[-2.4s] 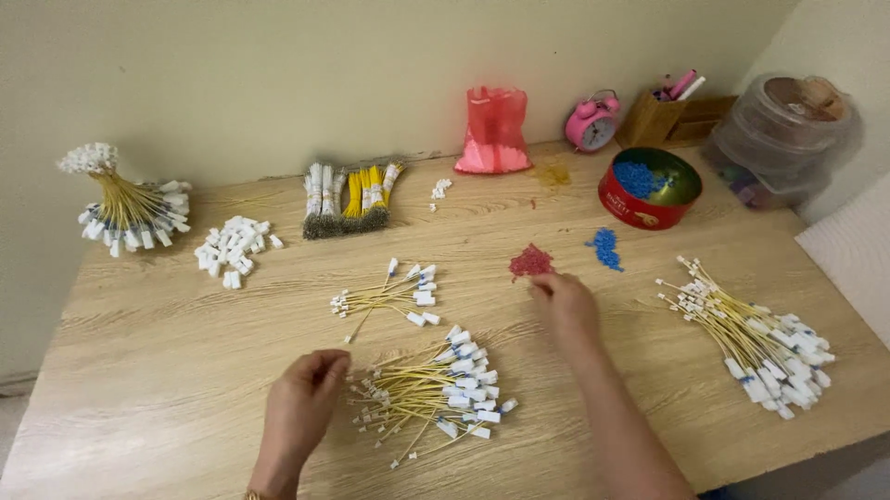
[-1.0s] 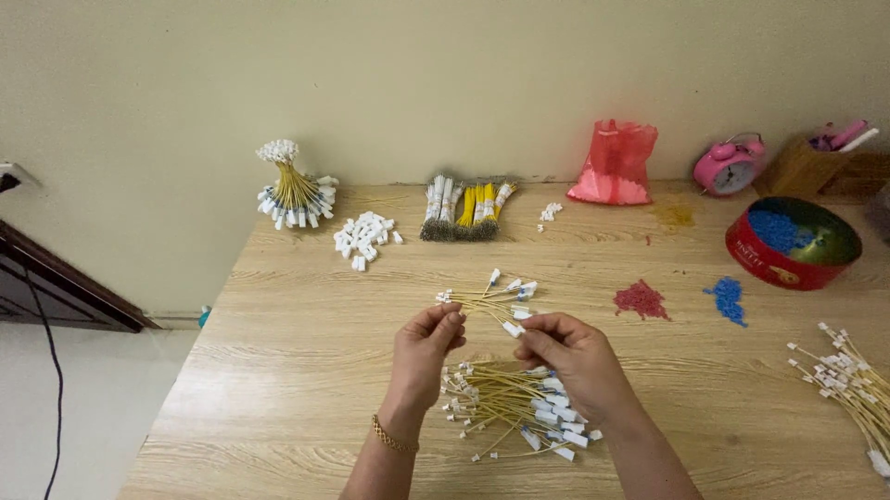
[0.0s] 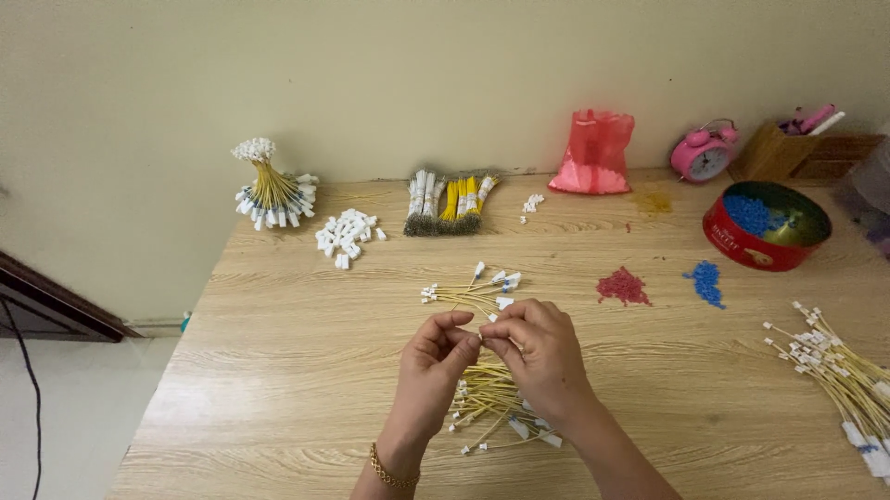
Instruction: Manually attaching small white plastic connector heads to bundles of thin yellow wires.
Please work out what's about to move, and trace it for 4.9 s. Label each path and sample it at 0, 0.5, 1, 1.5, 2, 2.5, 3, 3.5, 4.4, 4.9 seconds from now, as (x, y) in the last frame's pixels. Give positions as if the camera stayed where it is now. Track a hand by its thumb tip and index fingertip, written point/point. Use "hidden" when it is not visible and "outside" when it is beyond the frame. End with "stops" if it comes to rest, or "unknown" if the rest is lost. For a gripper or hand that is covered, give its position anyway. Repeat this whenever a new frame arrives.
yellow wire with white connectors: hidden hidden hidden hidden hidden (471, 298) (478, 295) (505, 345) (507, 360) (506, 367)
left hand: (474, 339)/(472, 319) (474, 347)/(472, 321) (470, 347)/(468, 316) (462, 357)/(465, 342) (428, 315)/(424, 300) (441, 281)/(436, 282) (453, 283)/(449, 280) (467, 341)/(465, 323) (478, 357)/(473, 327) (478, 372)/(478, 342)
right hand: (488, 340)/(487, 330) (486, 351)/(486, 349) (491, 354)/(482, 350) (519, 329)/(517, 319) (593, 297)/(601, 304) (600, 298)/(605, 303) (567, 310)/(559, 304) (494, 346)/(493, 333) (489, 363)/(488, 355) (492, 373)/(488, 370)

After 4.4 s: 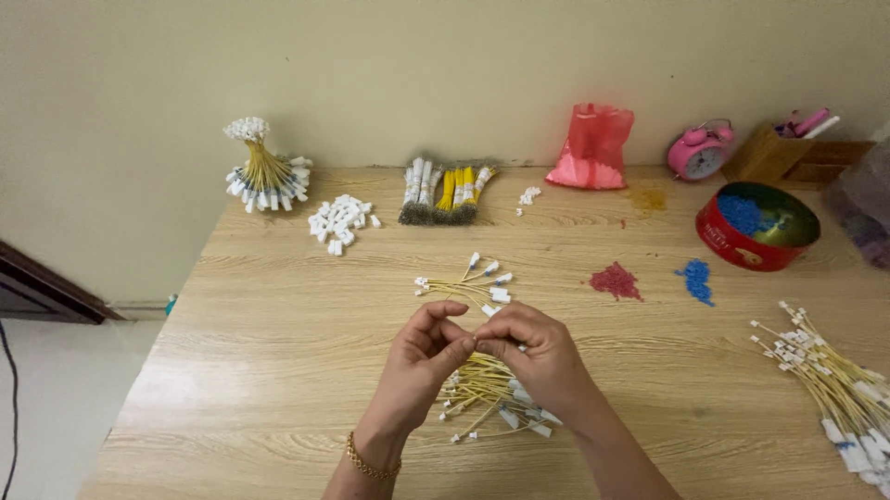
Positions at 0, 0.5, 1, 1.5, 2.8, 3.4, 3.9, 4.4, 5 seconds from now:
yellow wire with white connectors: hidden hidden hidden (454, 285) (468, 334) (488, 339) (490, 348) (495, 349) hidden
left hand: (470, 341)/(465, 312) (469, 356)/(469, 327) (405, 304)/(402, 299) (418, 276)/(419, 277) (448, 328)/(452, 318) (461, 338)/(455, 319) (458, 344)/(455, 318) (461, 350)/(460, 322) (412, 304)/(407, 293)
right hand: (481, 346)/(480, 338) (482, 357)/(479, 354) (568, 280)/(575, 279) (578, 277)/(581, 276) (489, 334)/(480, 325) (471, 338)/(471, 330) (472, 347)/(473, 343) (481, 350)/(473, 345) (569, 289)/(579, 294)

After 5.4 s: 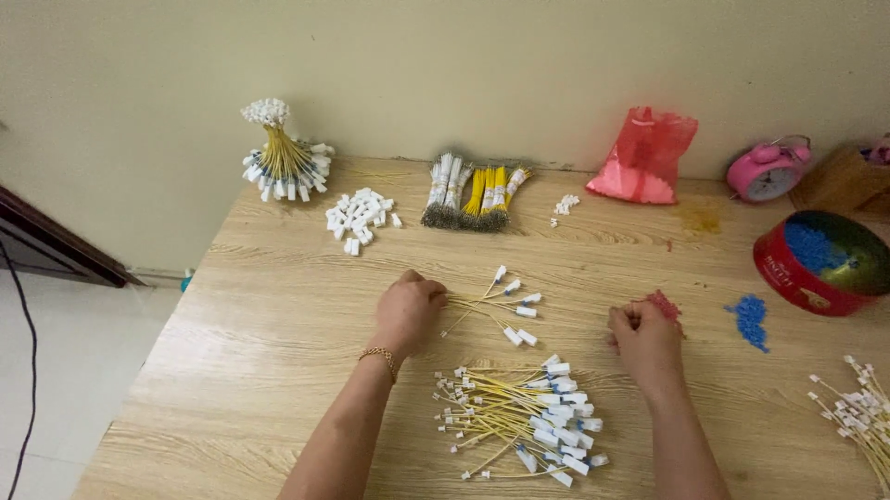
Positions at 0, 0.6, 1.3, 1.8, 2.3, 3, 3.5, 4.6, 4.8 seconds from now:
yellow wire with white connectors: (487, 304) (492, 312) (499, 323) (512, 338) (527, 362) (531, 371) hidden hidden hidden
left hand: (443, 296)/(439, 290) (447, 303)/(449, 301) (468, 329)/(462, 320) (485, 338)/(486, 331) (486, 355)/(478, 346) (478, 359)/(472, 342) (469, 369)/(473, 360) (457, 312)/(456, 306) (459, 305)/(458, 301)
right hand: (613, 313)/(618, 318) (536, 311)/(530, 303) (546, 330)/(539, 320) (512, 350)/(512, 339) (505, 366)/(507, 354) (508, 373)/(501, 364) (588, 344)/(590, 330) (620, 311)/(623, 305) (598, 318)/(590, 311)

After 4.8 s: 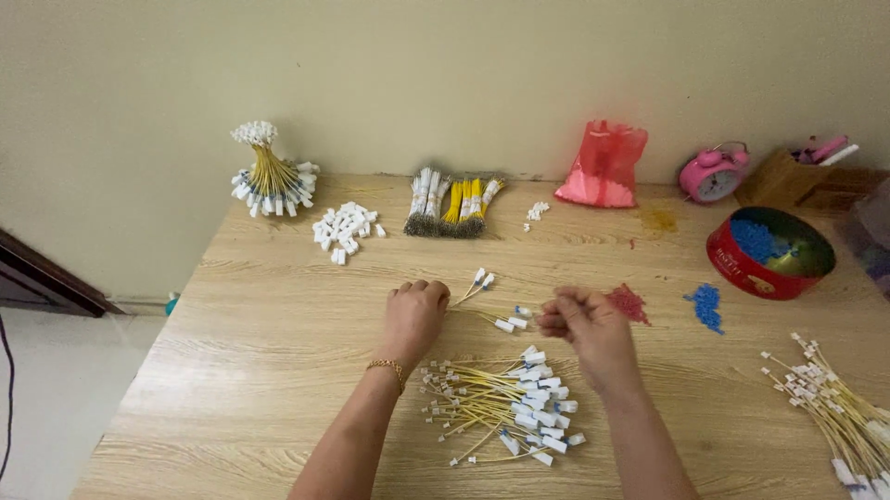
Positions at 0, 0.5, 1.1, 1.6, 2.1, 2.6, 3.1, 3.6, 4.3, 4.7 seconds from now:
yellow wire with white connectors: (487, 304) (477, 321) (490, 343) (491, 367) (489, 359) (495, 343) hidden hidden hidden hidden
yellow wire with white connectors: (474, 312) (474, 312) (474, 312) (474, 312) (474, 312) (474, 312) (474, 312) (475, 311) (493, 319) (471, 351)
left hand: (443, 299)/(442, 297) (449, 319)/(455, 314) (456, 327)/(473, 335) (461, 334)/(473, 348) (465, 323)/(473, 339) (466, 339)/(471, 346) (427, 318)/(426, 300) (436, 306)/(434, 305) (450, 323)/(462, 315) (448, 326)/(458, 325)
right hand: (565, 301)/(558, 295) (499, 332)/(491, 324) (480, 345)/(482, 332) (484, 355)/(478, 344) (490, 342)/(484, 332) (499, 340)/(491, 332) (633, 329)/(626, 321) (611, 332)/(618, 328) (563, 314)/(567, 312) (490, 342)/(480, 337)

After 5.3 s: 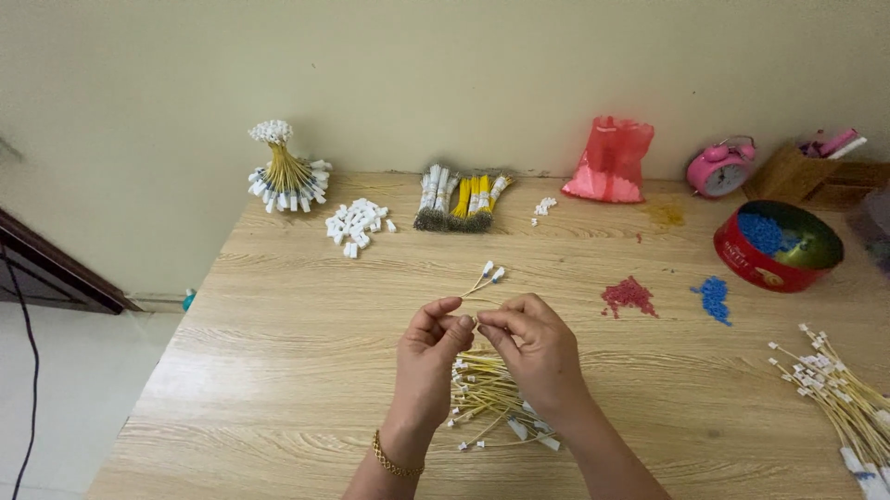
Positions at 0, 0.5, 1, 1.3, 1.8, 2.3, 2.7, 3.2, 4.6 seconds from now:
yellow wire with white connectors: (495, 300) (495, 300) (495, 300) (495, 300) (495, 300) (486, 292) (474, 277) (481, 312) (497, 345)
left hand: (465, 320)/(461, 304) (472, 329)/(471, 309) (472, 326)/(470, 305) (472, 328)/(474, 308) (444, 335)/(436, 342) (445, 297)/(442, 290) (449, 286)/(447, 284) (457, 313)/(458, 307) (462, 340)/(458, 316)
right hand: (483, 329)/(481, 317) (486, 338)/(485, 328) (490, 337)/(484, 329) (486, 329)/(483, 324) (615, 308)/(616, 303) (596, 299)/(595, 301) (580, 294)/(575, 293) (499, 317)/(490, 310) (485, 347)/(479, 342)

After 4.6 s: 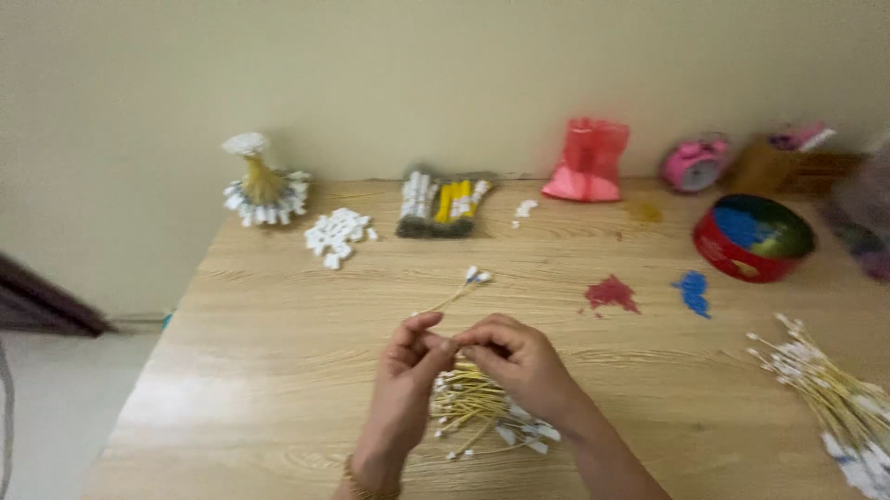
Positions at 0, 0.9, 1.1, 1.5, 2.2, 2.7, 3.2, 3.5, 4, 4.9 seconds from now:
yellow wire with white connectors: (453, 297) (453, 297) (453, 297) (447, 293) (461, 352) (493, 329) (469, 354) (471, 357) (474, 357) (451, 344)
left hand: (446, 345)/(441, 320) (416, 322)/(409, 309) (420, 310)/(414, 298) (420, 298)/(418, 295) (434, 332)/(442, 325) (444, 348)/(435, 322) (437, 346)/(437, 334) (440, 350)/(439, 334) (446, 347)/(445, 337) (439, 343)/(435, 330)
right hand: (468, 351)/(462, 346) (575, 304)/(587, 306) (574, 302)/(583, 307) (565, 293)/(567, 292) (473, 346)/(468, 333) (458, 351)/(462, 340) (454, 358)/(450, 344) (459, 356)/(456, 344) stops

